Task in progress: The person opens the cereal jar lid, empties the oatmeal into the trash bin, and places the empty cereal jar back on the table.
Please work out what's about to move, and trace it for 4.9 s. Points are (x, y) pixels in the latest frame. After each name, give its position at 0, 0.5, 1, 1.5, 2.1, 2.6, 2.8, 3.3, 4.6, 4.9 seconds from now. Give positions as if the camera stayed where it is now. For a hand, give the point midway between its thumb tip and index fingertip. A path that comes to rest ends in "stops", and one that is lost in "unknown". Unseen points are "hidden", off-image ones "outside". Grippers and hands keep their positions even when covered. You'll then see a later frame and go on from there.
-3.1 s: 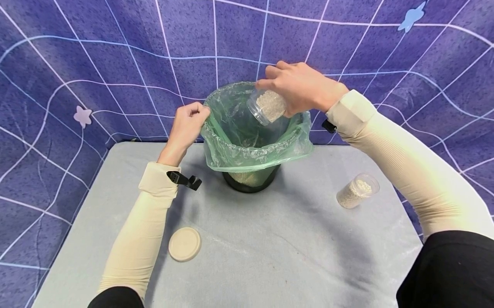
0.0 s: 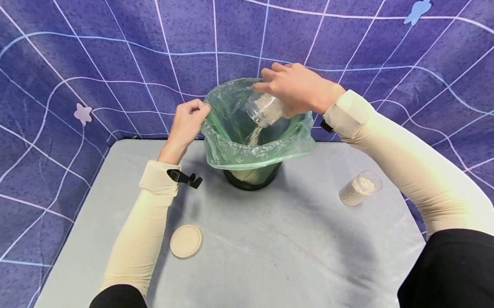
clear plastic cereal jar: (266, 108) (267, 109) (267, 110) (268, 115) (268, 113) (266, 115) (265, 113) (267, 117) (266, 120) (263, 115)

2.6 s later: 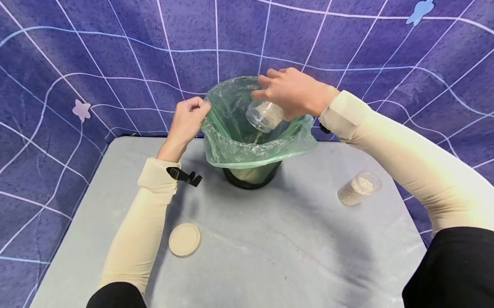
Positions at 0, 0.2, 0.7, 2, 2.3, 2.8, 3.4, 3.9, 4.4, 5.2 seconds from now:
clear plastic cereal jar: (266, 114) (266, 112) (268, 116) (266, 119) (264, 114) (266, 115) (267, 119) (264, 123) (263, 125) (261, 115)
right hand: (264, 102) (264, 101) (266, 104) (263, 101) (263, 100) (263, 100) (260, 97) (256, 99) (254, 99) (259, 99)

